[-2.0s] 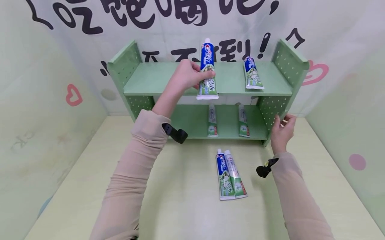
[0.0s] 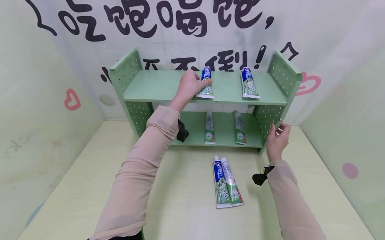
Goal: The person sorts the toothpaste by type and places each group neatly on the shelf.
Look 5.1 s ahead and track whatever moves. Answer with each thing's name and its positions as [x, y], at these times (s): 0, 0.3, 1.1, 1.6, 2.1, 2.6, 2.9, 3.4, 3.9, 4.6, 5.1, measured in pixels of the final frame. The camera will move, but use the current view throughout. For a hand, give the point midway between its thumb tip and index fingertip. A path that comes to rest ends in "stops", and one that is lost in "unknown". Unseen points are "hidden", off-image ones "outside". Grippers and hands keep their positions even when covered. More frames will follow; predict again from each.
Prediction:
left hand: [200, 83] [198, 79] [195, 95] [197, 123] [201, 143] [209, 163] [211, 172] [213, 175] [216, 180] [217, 183] [215, 185]

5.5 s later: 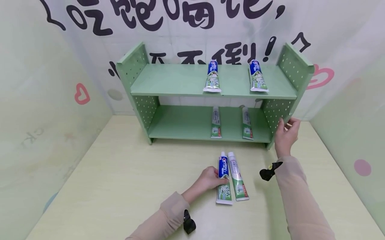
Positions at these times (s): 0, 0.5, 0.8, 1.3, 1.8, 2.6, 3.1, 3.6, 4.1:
blue and green toothpaste tube: [224, 179] [219, 175] [216, 172] [208, 165] [196, 156] [183, 139] [172, 117] [169, 99] [170, 87]
left hand: [217, 179] [212, 174] [209, 171] [201, 164] [190, 155] [177, 138] [165, 117] [162, 99] [162, 87]

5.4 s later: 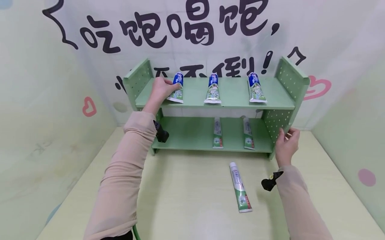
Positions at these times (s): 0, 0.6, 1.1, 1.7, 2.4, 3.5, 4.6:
left hand: [169, 85] [169, 83] [184, 89] [208, 132] [223, 148] [231, 179] [236, 188]

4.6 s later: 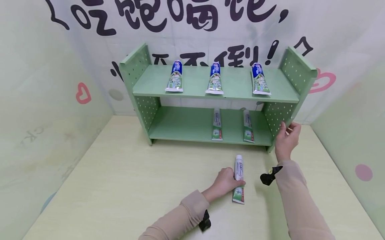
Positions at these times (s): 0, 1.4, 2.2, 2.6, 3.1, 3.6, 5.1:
silver and green toothpaste tube: [239, 179] [231, 171] [218, 156] [208, 147] [198, 136] [189, 129] [180, 122]
left hand: [234, 182] [226, 173] [213, 158] [203, 149] [193, 138] [183, 129] [174, 122]

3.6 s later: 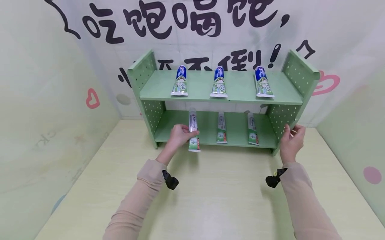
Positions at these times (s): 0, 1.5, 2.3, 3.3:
silver and green toothpaste tube: [194, 131] [185, 125] [184, 128] [182, 129]
left hand: [188, 131] [179, 125] [179, 127] [177, 129]

